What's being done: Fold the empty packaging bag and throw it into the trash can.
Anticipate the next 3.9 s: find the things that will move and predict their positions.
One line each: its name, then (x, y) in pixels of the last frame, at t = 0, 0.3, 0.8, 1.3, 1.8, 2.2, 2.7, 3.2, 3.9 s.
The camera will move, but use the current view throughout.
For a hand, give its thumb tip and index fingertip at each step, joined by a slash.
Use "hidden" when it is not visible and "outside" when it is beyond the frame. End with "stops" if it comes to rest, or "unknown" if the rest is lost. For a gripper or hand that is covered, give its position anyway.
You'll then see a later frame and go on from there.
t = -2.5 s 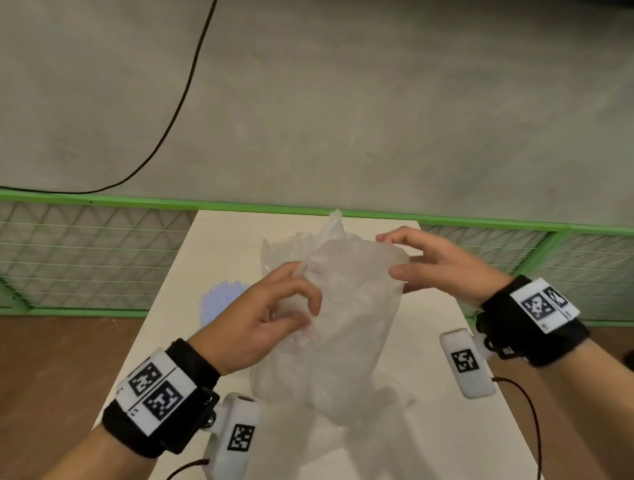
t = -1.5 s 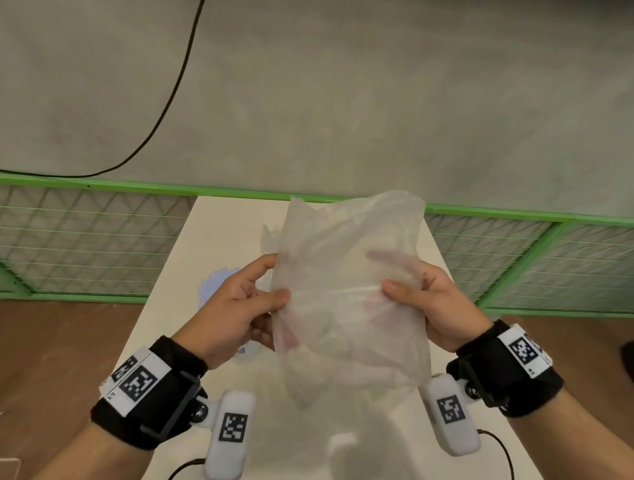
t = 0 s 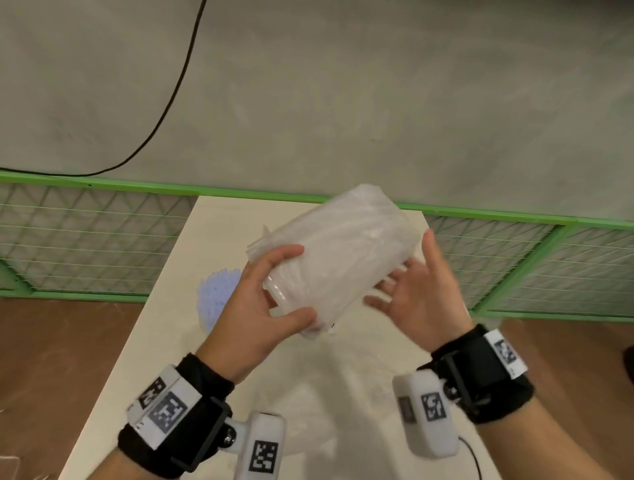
translucent empty plastic bag: (335, 257) (347, 270) (342, 330) (337, 319) (235, 385) (196, 415) (226, 395) (269, 367) (298, 318)
translucent empty plastic bag: (322, 391) (322, 391) (322, 391) (322, 391) (322, 391) (295, 402) (329, 413) (381, 369) (433, 294)
left hand: (317, 315)/(305, 249) (312, 294)/(278, 238) (287, 293)/(309, 305) (319, 334)/(340, 305) (204, 403)/(246, 382) (183, 426)/(202, 408) (311, 372)/(313, 362) (294, 330)/(309, 288) (281, 301)/(296, 287)
right hand: (410, 234)/(366, 244) (364, 281)/(349, 274) (385, 293)/(367, 302) (346, 294)/(364, 263) (321, 460)/(315, 418) (345, 386)/(346, 388) (393, 320)/(382, 322) (416, 303)/(406, 281) (485, 279)/(474, 256)

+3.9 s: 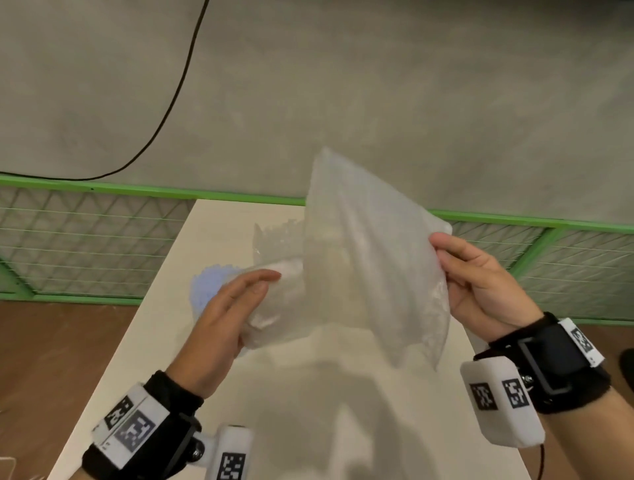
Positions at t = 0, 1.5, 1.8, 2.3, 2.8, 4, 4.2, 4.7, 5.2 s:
translucent empty plastic bag: (279, 302) hidden (300, 253) (291, 255) (289, 247) hidden hidden hidden hidden
translucent empty plastic bag: (374, 259) (340, 246) (319, 220) (309, 249) (303, 244) (297, 277) (294, 266) (311, 271) (312, 296)
left hand: (263, 285)/(279, 275) (302, 311)/(314, 244) (334, 298)/(344, 253) (323, 287)/(340, 260) (311, 284)/(337, 251) (336, 302)/(331, 280) (348, 299)/(326, 283) (340, 295)/(321, 263) (341, 311)/(324, 291)
right hand: (447, 263)/(439, 244) (373, 274)/(395, 213) (337, 288)/(347, 209) (370, 259)/(380, 200) (362, 266)/(362, 211) (345, 279)/(328, 264) (333, 265)/(344, 278) (352, 232)/(344, 246) (328, 276)/(352, 273)

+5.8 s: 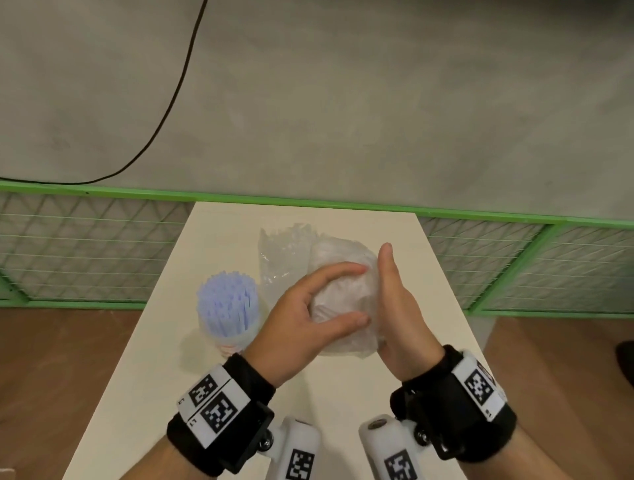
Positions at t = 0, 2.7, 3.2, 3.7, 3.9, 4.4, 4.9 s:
cup of pale blue straws: (230, 312) (230, 312) (230, 312) (230, 312) (230, 312) (238, 307) (276, 296)
clear container of wrapped clear straws: (287, 265) (287, 265) (287, 265) (287, 265) (287, 265) (290, 278) (380, 281)

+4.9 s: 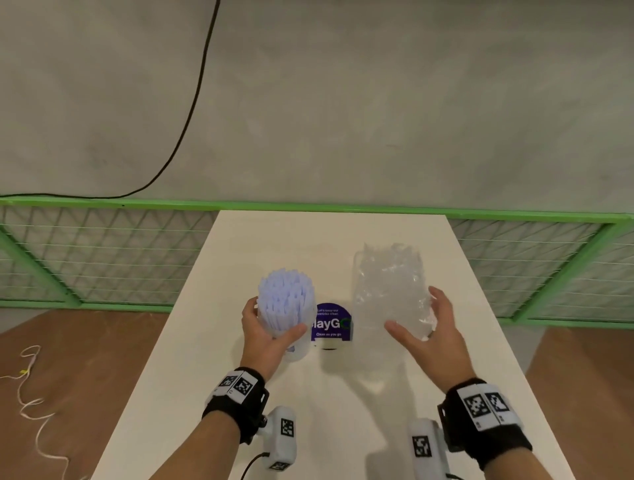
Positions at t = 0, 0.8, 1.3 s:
cup of pale blue straws: (287, 311) (300, 210) (303, 199)
clear container of wrapped clear straws: (388, 305) (361, 218) (355, 208)
left hand: (304, 329)/(262, 298) (306, 214)/(286, 194) (316, 200)/(290, 184)
right hand: (388, 326)/(424, 290) (353, 200)/(385, 182) (342, 189)/(374, 169)

